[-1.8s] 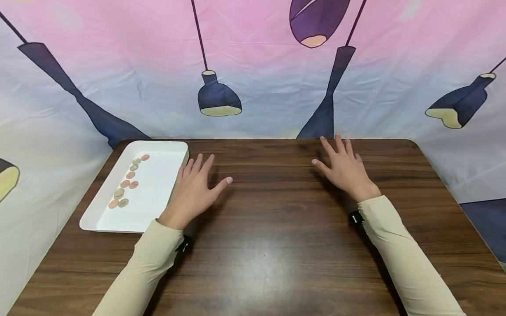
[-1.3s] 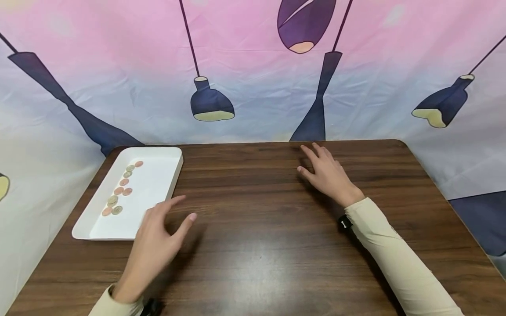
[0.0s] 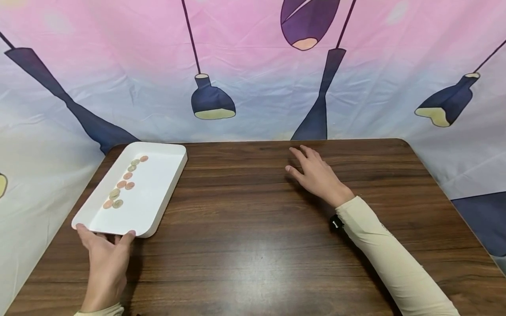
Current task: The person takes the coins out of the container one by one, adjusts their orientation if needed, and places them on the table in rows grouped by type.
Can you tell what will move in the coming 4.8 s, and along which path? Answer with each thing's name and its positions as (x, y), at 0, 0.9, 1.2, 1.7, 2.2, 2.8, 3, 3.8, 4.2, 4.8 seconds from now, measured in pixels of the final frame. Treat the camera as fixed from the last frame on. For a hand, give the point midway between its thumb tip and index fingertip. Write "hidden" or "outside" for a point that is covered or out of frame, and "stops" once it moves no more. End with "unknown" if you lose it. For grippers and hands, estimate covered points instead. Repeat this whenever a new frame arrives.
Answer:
white rectangular tray: (131, 189) (172, 189) (182, 190) (198, 188) (223, 181) (245, 173) (251, 172) (263, 166) (270, 162) (270, 159)
copper coin: (144, 159) (195, 157) (208, 159) (227, 161) (253, 161) (274, 158) (279, 157) (292, 154) (298, 151) (298, 149)
silver coin: (135, 162) (186, 156) (199, 158) (219, 159) (246, 157) (268, 154) (272, 153) (286, 149) (291, 147) (292, 144)
silver coin: (132, 168) (182, 161) (194, 162) (212, 162) (239, 159) (262, 155) (266, 154) (279, 150) (285, 148) (285, 145)
left hand: (95, 227) (118, 215) (125, 210) (141, 209) (165, 196) (189, 182) (194, 180) (208, 172) (215, 167) (217, 163)
right hand: (282, 158) (219, 162) (225, 162) (243, 170) (266, 171) (288, 170) (292, 169) (305, 163) (310, 163) (310, 159)

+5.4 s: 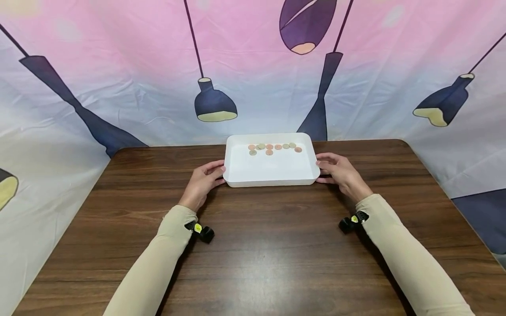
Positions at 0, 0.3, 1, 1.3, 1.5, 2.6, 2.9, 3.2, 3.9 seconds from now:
copper coin: (298, 149) (298, 149) (285, 157) (280, 160) (276, 163) (271, 165) stops
right hand: (310, 160) (305, 149) (292, 153) (283, 153) (272, 162) (264, 166) stops

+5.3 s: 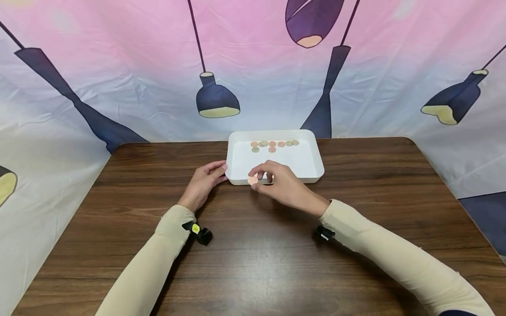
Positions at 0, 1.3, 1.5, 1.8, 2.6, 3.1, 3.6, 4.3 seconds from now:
copper coin: (253, 180) (226, 201) (226, 200) (225, 197) stops
silver coin: (296, 142) (296, 142) (296, 142) (296, 142) (296, 142) (295, 143) (295, 143) (280, 165)
right hand: (246, 182) (219, 202) (219, 201) (221, 198) (242, 178) (285, 140) (288, 144) (276, 160)

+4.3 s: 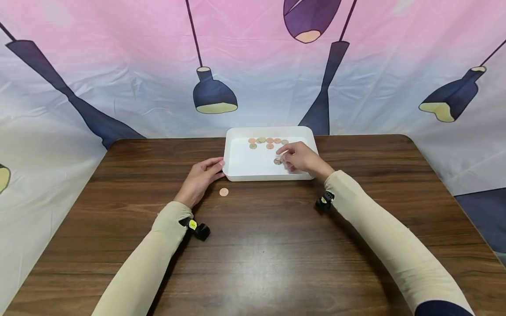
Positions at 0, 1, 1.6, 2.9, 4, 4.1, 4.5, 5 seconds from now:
right hand: (274, 157) (271, 162) (272, 168) stops

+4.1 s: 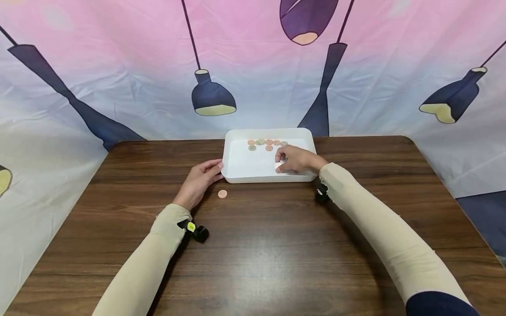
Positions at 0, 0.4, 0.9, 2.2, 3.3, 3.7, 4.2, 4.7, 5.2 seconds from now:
silver coin: (278, 166) (278, 165) (279, 166) (279, 165) (261, 166) (238, 187) (227, 199) (221, 208) (222, 208)
right hand: (271, 168) (269, 169) (272, 169) (271, 168) (253, 170) (229, 191) (219, 204) (213, 211) (216, 210)

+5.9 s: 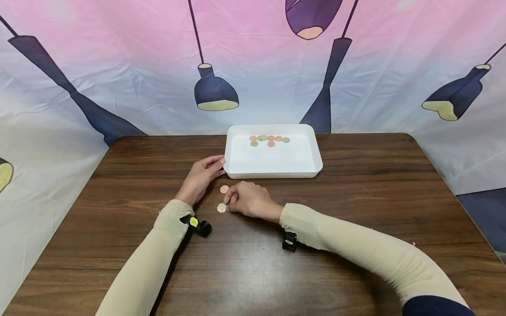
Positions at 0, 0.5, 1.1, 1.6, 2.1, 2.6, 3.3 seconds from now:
silver coin: (286, 140) (286, 140) (286, 140) (286, 140) (286, 140) (286, 144) (276, 158)
right hand: (220, 208) (216, 208) (229, 194) (280, 143) (283, 142) (279, 143) (270, 157)

